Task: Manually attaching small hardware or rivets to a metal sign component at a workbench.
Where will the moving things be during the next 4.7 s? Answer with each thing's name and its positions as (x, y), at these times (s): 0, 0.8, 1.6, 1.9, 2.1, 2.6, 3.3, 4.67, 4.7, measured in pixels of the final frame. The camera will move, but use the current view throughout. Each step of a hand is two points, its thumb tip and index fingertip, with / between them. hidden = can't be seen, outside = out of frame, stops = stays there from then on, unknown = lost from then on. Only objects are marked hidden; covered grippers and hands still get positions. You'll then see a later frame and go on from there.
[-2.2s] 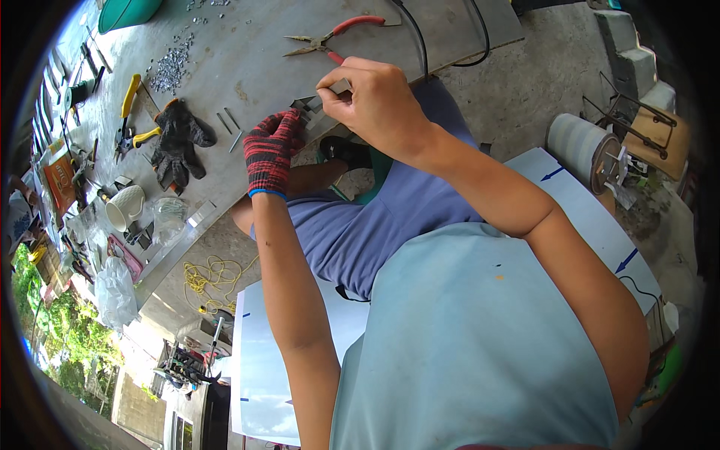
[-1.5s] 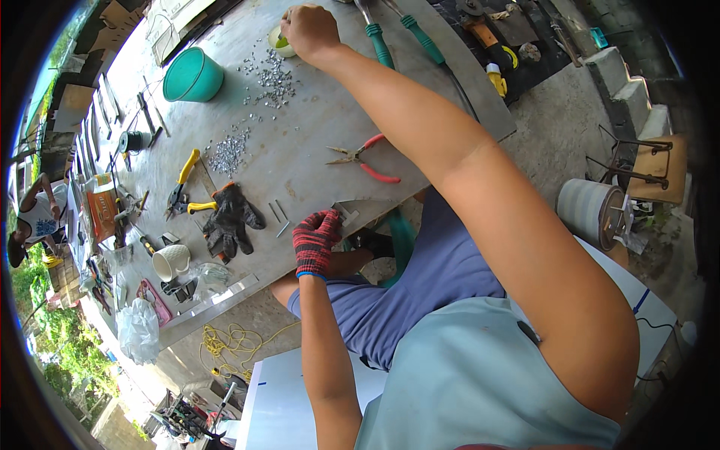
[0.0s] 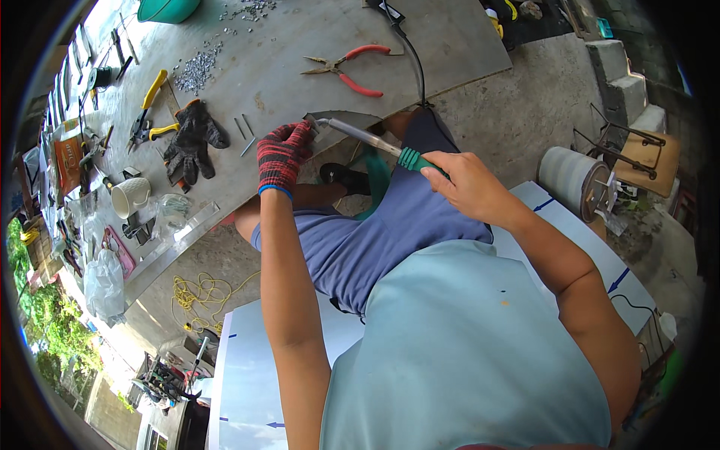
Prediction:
green-handled soldering iron: (396, 152) (386, 147) stops
right hand: (426, 170)/(429, 171) (414, 162)/(422, 166) (413, 163)/(423, 165) (415, 165)/(422, 167) (414, 166)/(418, 164) stops

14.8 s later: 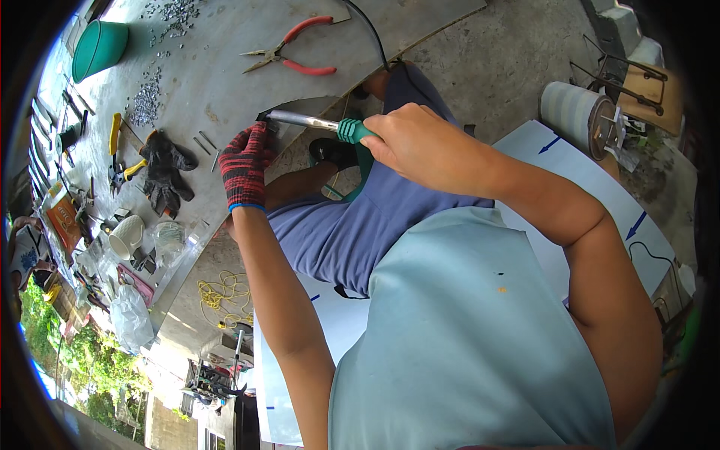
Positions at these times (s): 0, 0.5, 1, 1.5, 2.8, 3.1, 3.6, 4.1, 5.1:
green-handled soldering iron: (338, 127) (338, 126) (338, 126) (349, 120) hidden hidden hidden outside outside
left hand: (260, 124)/(263, 128) (260, 125)/(262, 128) (260, 123)/(262, 128) (259, 126)/(261, 130) (266, 129)/(270, 132) (269, 127)/(271, 130) (268, 126)/(272, 129) (256, 180)/(257, 173) (270, 197)/(265, 189)
right hand: (372, 146)/(388, 146) (372, 144)/(386, 144) (372, 145)/(386, 144) (383, 143)/(396, 142) outside outside outside (308, 105)/(294, 93) (331, 253)/(315, 250)

